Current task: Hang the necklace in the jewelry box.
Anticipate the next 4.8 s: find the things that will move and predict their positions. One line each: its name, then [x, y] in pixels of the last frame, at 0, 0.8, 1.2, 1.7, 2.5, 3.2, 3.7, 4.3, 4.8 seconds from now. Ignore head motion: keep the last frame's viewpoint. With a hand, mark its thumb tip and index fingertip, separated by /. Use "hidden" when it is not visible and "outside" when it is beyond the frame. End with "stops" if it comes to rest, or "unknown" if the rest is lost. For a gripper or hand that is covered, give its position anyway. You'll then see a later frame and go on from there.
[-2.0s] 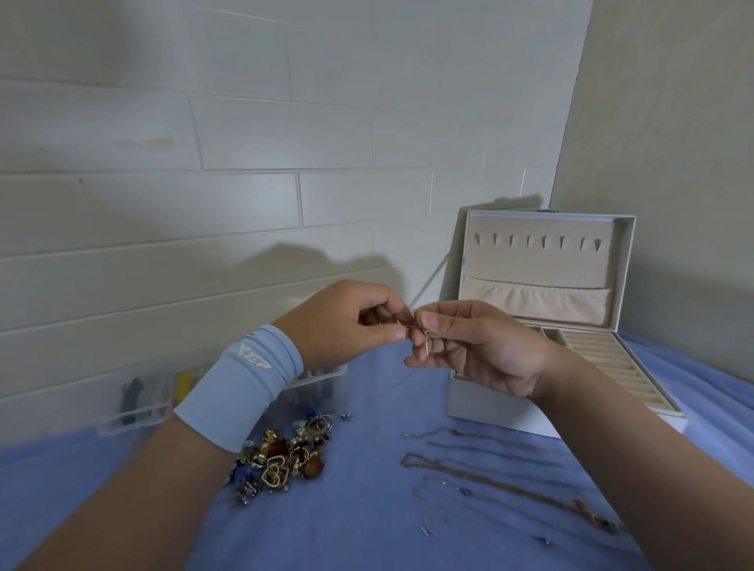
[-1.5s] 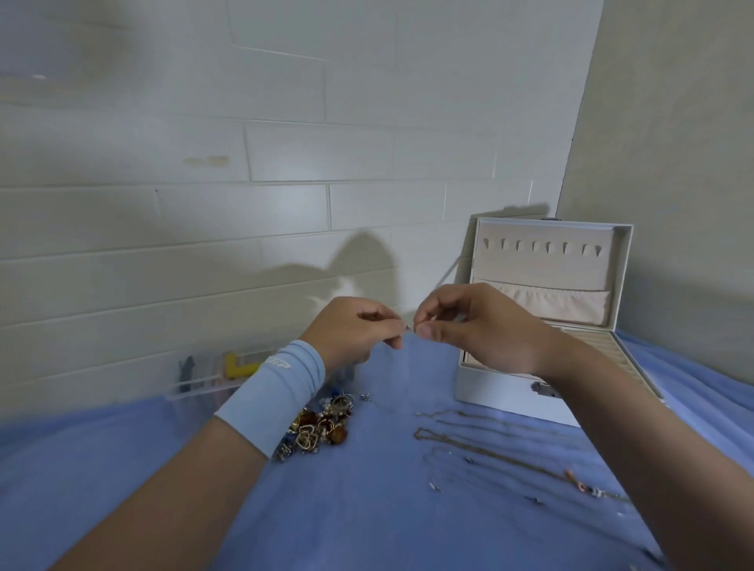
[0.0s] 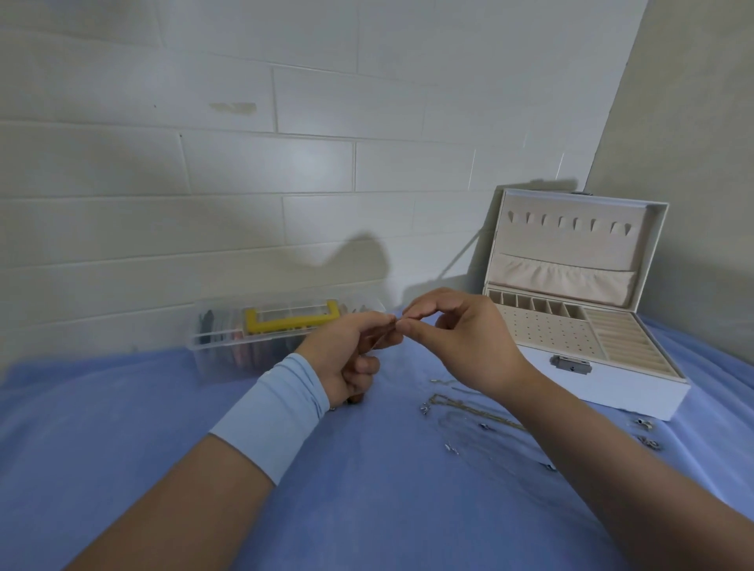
thin silver necklace with small pendant: [410, 359] [434, 367] [433, 365] [442, 365] [421, 349] [413, 354] stops
left hand: [391, 321]/[397, 330] [398, 327]/[393, 317] [401, 334]/[413, 343] [400, 316]/[407, 322] [389, 315]/[396, 325] [406, 322]/[412, 323] [404, 321]/[411, 322] [410, 316]/[414, 301] [408, 309]/[415, 315]
right hand: [400, 321]/[406, 324] [409, 313]/[411, 319] [411, 311]/[414, 314] [425, 315]/[420, 323] [405, 325]/[406, 324] [412, 309]/[410, 316] [416, 307]/[412, 313] [415, 320]/[409, 330] [418, 313]/[415, 322]

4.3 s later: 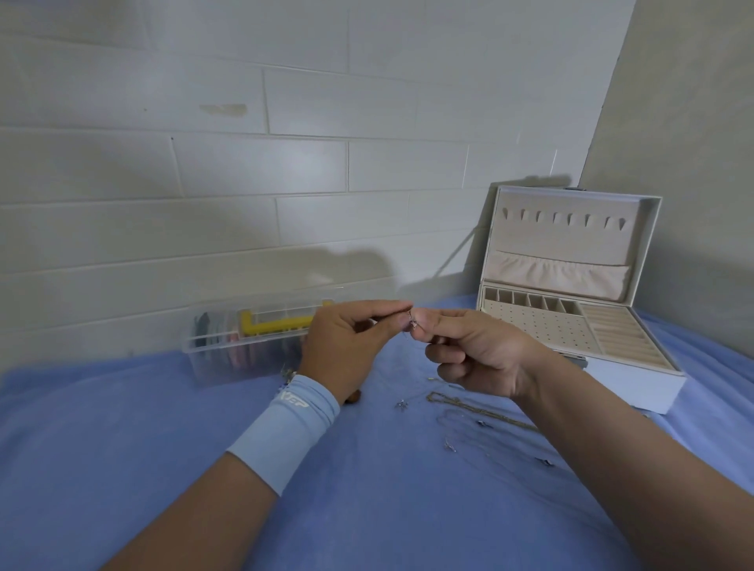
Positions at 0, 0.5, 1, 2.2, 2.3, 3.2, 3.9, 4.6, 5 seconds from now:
left hand: [405, 315]/[409, 299] [403, 307]/[410, 313] [399, 314]/[408, 337] [403, 323]/[408, 329] [402, 321]/[409, 330] [399, 318]/[404, 324] [389, 321]/[390, 340] [392, 303]/[402, 314] [394, 309]/[401, 317]
right hand: [410, 318]/[404, 328] [412, 311]/[410, 320] [414, 323]/[409, 328] [411, 325]/[406, 330] [412, 327]/[409, 335] [416, 327]/[413, 326] [410, 334]/[408, 342] [414, 314]/[419, 328] [421, 314]/[425, 323]

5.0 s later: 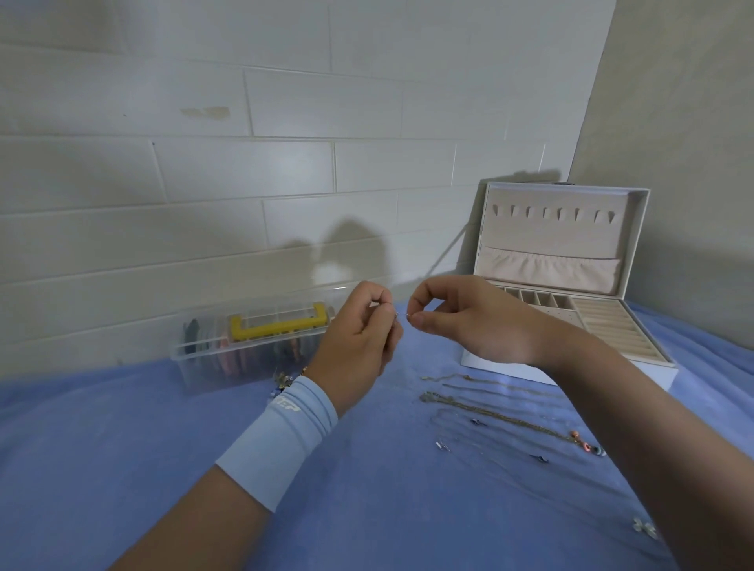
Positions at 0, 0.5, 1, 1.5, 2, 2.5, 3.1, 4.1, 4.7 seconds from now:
thin silver necklace with small pendant: [401, 339] [404, 342] [394, 356] [405, 362] [403, 355] [409, 347] [397, 346] [396, 340] [399, 351]
left hand: [384, 310]/[390, 317] [380, 307]/[385, 315] [371, 304]/[380, 312] [388, 303]/[396, 314] [373, 306]/[380, 314] [392, 311]/[410, 327] [386, 307]/[398, 325] [394, 324]/[397, 333] [390, 317]/[407, 351]
right hand: [411, 313]/[415, 323] [412, 320]/[419, 329] [405, 332]/[413, 343] [397, 321]/[402, 334] [399, 319]/[403, 334] [398, 319]/[400, 308] [402, 311]/[393, 299] [410, 312]/[412, 332] [411, 298]/[413, 311]

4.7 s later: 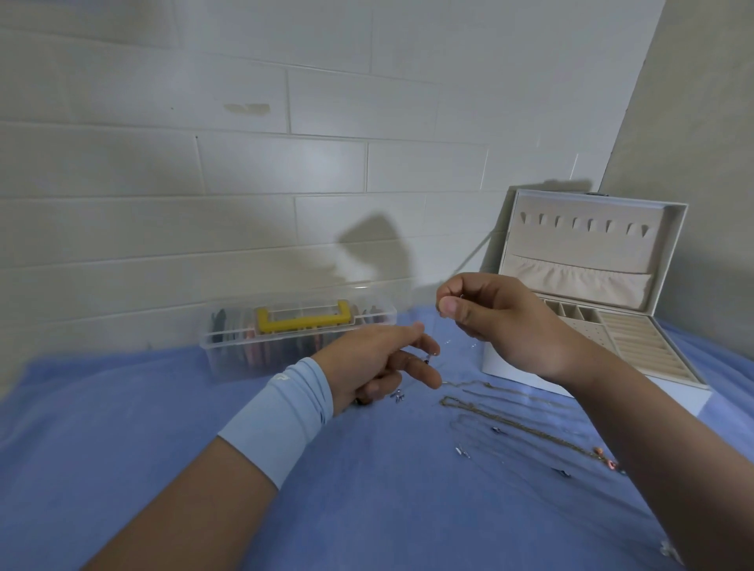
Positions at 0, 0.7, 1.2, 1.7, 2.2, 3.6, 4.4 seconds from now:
thin silver necklace with small pendant: [424, 353] [419, 356] [417, 330] [415, 351] [425, 336] [436, 354] [425, 334]
left hand: [417, 319]/[431, 354] [420, 317]/[404, 318] [408, 313]/[417, 293] [410, 318]/[420, 322] [417, 304]/[423, 305] [422, 308]/[427, 303] [391, 293]/[399, 308]
right hand: [439, 301]/[441, 314] [438, 313]/[437, 327] [434, 296]/[431, 312] [431, 308]/[432, 321] [429, 293]/[424, 311] [436, 310]/[430, 326] [437, 317]/[441, 326]

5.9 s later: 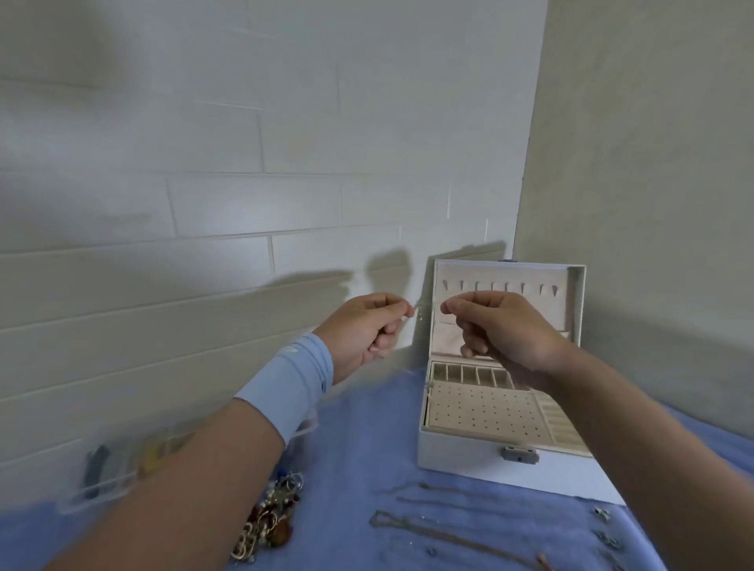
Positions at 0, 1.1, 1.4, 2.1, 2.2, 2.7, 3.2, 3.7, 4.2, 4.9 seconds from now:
thin silver necklace with small pendant: [422, 324] [449, 313] [445, 302] [459, 302] [457, 302] [450, 307] [449, 298] stops
thin gold necklace with small pendant: [477, 493] [477, 493] [477, 493] [477, 493] [477, 493] [477, 493] [477, 493] [477, 493] [476, 492] [483, 454]
left hand: [403, 308]/[411, 318] [442, 296]/[447, 313] [435, 314]/[458, 316] [450, 330]/[451, 319] [451, 328]/[452, 319] [445, 325]/[450, 323] [434, 321]/[442, 318] [434, 436]/[432, 425] [419, 482]/[421, 472] [412, 376]/[412, 386]
right hand: [449, 308]/[441, 317] [456, 303]/[464, 321] [443, 317]/[441, 338] [479, 284]/[477, 297] [474, 283]/[472, 296] [477, 318]/[471, 324] [475, 310]/[461, 310] [458, 464]/[450, 469] [449, 472]/[455, 479] [445, 380]/[462, 411]

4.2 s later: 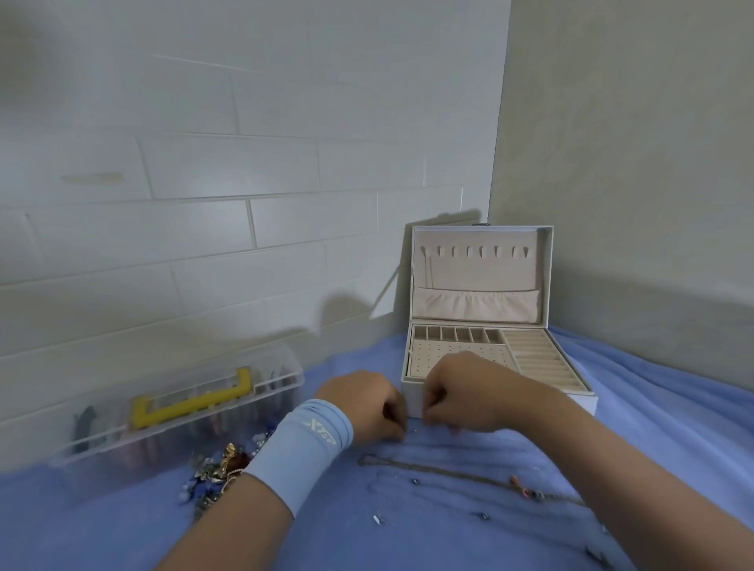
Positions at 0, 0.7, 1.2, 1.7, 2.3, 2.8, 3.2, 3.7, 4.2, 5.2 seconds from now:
thin gold necklace with small pendant: [454, 433] [458, 393] [431, 365] [461, 312] [451, 273] [446, 283] [446, 288] [449, 284] [455, 287] [441, 273]
left hand: [401, 429]/[403, 422] [391, 328]/[391, 335] [395, 322]/[391, 331] [419, 260]/[421, 277] [425, 248]/[421, 264] [428, 260]/[421, 279] [439, 275]/[437, 283] [464, 279]/[469, 274] [456, 264]/[461, 275] [439, 293]/[437, 292]
right hand: [428, 417]/[434, 422] [422, 329]/[438, 356] [434, 297]/[447, 326] [454, 262]/[455, 284] [455, 239]/[453, 247] [453, 271]/[465, 276] [445, 258]/[434, 283] [451, 263]/[448, 270] [449, 295]/[444, 302] [459, 294]/[439, 293]

